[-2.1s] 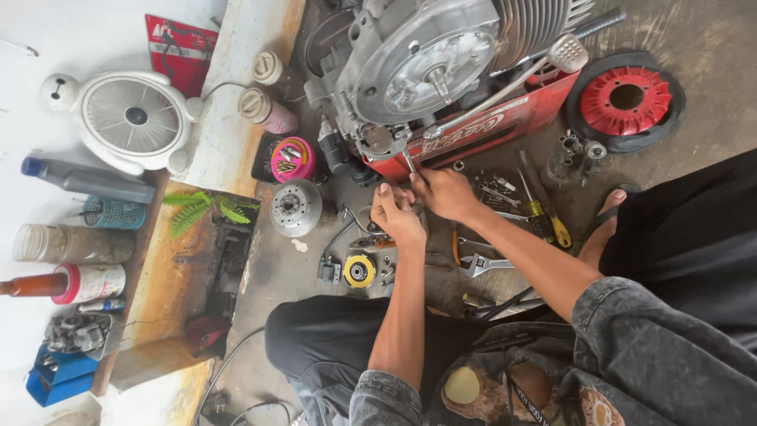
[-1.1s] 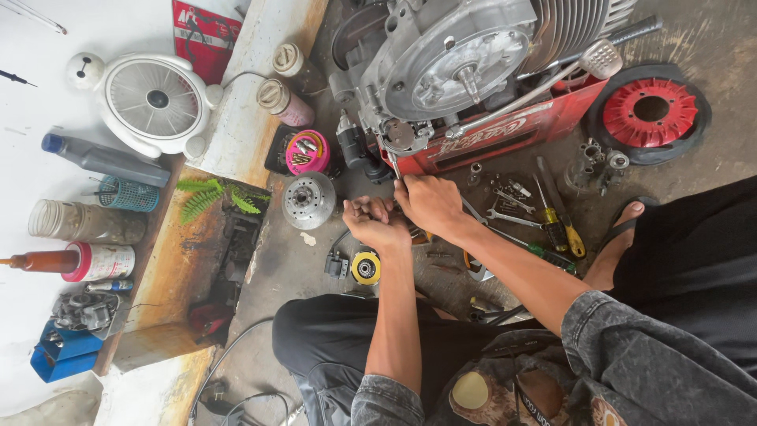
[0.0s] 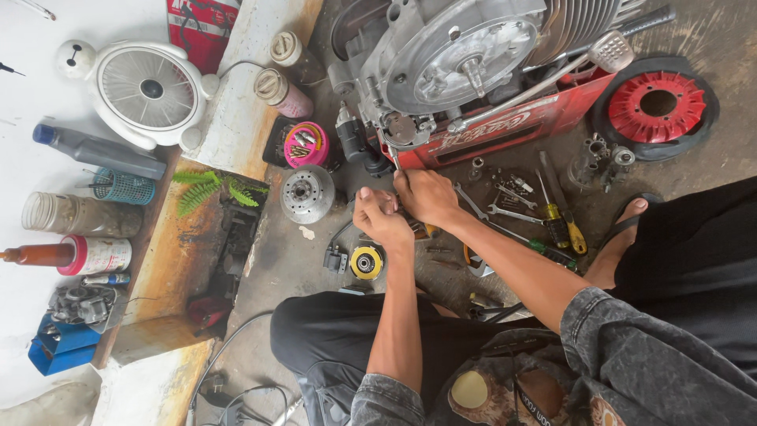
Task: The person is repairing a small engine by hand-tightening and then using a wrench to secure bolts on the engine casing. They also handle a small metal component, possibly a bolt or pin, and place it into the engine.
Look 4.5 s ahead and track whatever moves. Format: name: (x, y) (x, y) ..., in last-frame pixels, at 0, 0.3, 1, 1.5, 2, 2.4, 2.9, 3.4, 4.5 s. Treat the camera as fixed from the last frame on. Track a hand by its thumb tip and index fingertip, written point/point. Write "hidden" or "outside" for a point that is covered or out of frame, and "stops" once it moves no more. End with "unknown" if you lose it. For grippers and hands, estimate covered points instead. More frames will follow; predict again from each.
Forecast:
small silver wrench: (395, 160) (396, 159) (395, 158) (429, 159) (432, 154) (431, 151) (429, 151) (435, 154) (473, 187)
left hand: (363, 187)/(390, 204) (376, 183)/(398, 204) (394, 178)/(406, 199) (396, 185)/(419, 196) (386, 183)/(408, 187) (403, 176)/(427, 192) (417, 172)/(433, 195) (414, 169)/(442, 184) (369, 148)/(387, 136)
right hand: (395, 175)/(406, 196) (395, 176)/(404, 196) (401, 184)/(400, 195) (427, 179)/(442, 191) (430, 169)/(444, 179) (432, 160)/(441, 180) (431, 160)/(442, 188) (432, 169)/(442, 190) (472, 201)/(484, 216)

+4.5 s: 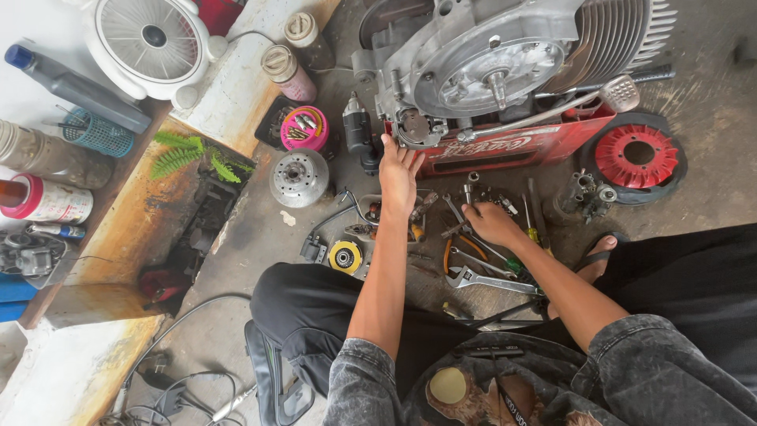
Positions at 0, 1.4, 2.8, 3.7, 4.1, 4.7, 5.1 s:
long steel bolt: hidden hidden hidden hidden hidden (453, 229) (494, 191)
left hand: (383, 136)/(400, 129) (398, 140)/(390, 125) (397, 142)/(389, 124) (385, 135)/(389, 121) (392, 137)/(390, 122) (422, 165)/(387, 145) (489, 194)/(489, 179)
right hand: (466, 210)/(474, 226) (474, 253)/(476, 246) (464, 253)/(465, 244) (440, 263)/(426, 254) (431, 263)/(430, 264) (458, 234)/(452, 228) (514, 189)/(499, 162)

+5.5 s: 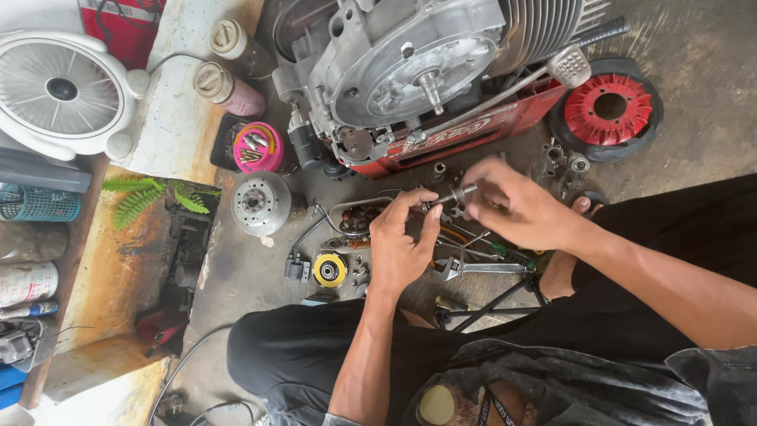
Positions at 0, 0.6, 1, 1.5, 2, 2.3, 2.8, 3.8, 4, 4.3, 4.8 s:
left hand: (434, 205)/(435, 192) (432, 206)/(434, 196) (434, 208)/(438, 198) (437, 208)/(431, 187) (429, 206)/(425, 187) (431, 207)/(427, 187) (427, 206)/(423, 189) (419, 207)/(413, 187) stops
right hand: (474, 208)/(460, 185) (470, 218)/(465, 191) (475, 198)/(472, 198) (472, 199)/(470, 195) (475, 199)/(473, 195) (474, 204)/(474, 192) (478, 205)/(475, 188) (464, 211)/(455, 190) (466, 219)/(459, 180) (462, 219)/(457, 181) (466, 206)/(461, 190)

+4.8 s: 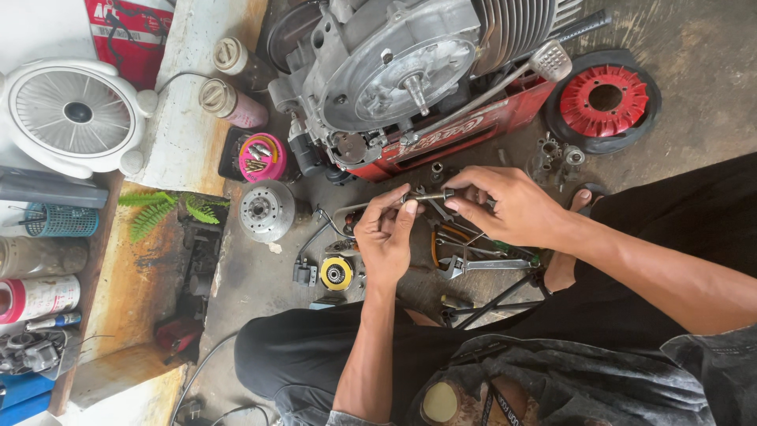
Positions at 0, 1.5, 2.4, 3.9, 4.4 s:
left hand: (411, 204)/(405, 186) (408, 203)/(407, 181) (408, 205)/(409, 188) (414, 206)/(415, 192) (417, 209)/(420, 199)
right hand: (454, 202)/(448, 187) (457, 203)/(446, 204) (453, 218)/(438, 212) (461, 210)/(445, 192) (457, 217)/(445, 198)

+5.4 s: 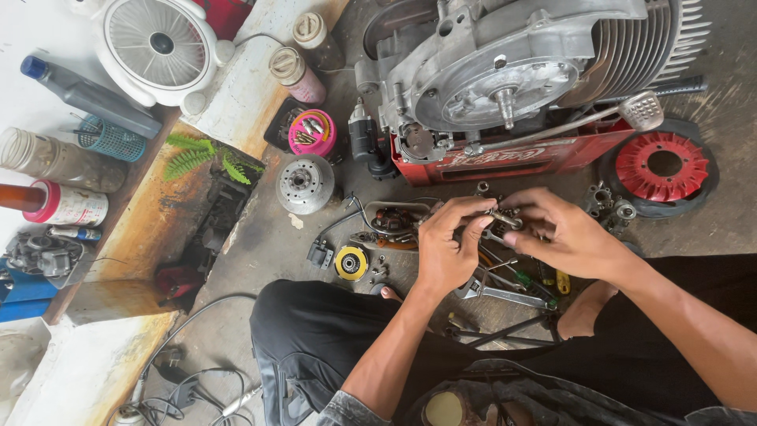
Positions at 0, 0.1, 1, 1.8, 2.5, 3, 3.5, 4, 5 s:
long steel bolt: (503, 217) (502, 218) (507, 218) (507, 220) (490, 211) (502, 214) (517, 219) (525, 222) (489, 218)
left hand: (487, 214)/(494, 206) (486, 214)/(493, 205) (487, 216)/(493, 206) (489, 217)/(496, 207) (469, 209)/(472, 192) (484, 215)/(489, 194) (494, 218)/(506, 201) (503, 224)/(519, 214) (471, 208)/(472, 194)
right hand: (511, 242)/(505, 209) (515, 234)/(505, 224) (509, 239)/(517, 217) (510, 241)/(517, 219) (522, 224)/(517, 208) (520, 224)/(508, 218) (510, 232)/(497, 205) (509, 232)/(501, 216) (515, 243)/(507, 246)

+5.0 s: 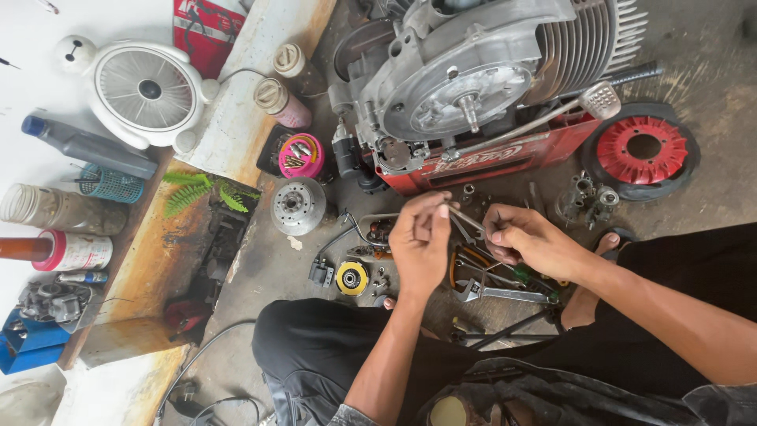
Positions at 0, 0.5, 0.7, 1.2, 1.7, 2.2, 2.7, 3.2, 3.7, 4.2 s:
long steel bolt: (466, 218) (387, 201) (333, 150) (313, 86) (333, 75) (331, 75) (336, 75) hidden hidden hidden
small dark metal nut: hidden hidden (451, 236) (371, 230) (370, 221) (382, 222) (387, 225) (392, 214) (362, 194) (342, 139)
left hand: (445, 210)/(445, 196) (370, 191)/(364, 173) (317, 137)/(310, 122) (294, 76)/(294, 70) (324, 64)/(325, 59) (318, 61)/(321, 58) (328, 64)/(329, 60) (334, 74)/(339, 67) (330, 75)/(340, 77) (325, 97)/(335, 71)
right hand: (495, 239)/(488, 243) (482, 248)/(472, 253) (465, 240)/(453, 242) (379, 227)/(368, 227) (375, 222)/(372, 222) (389, 223)/(386, 223) (394, 228)/(390, 227) (398, 218)/(394, 213) (367, 190)/(365, 188) (344, 142)/(347, 143)

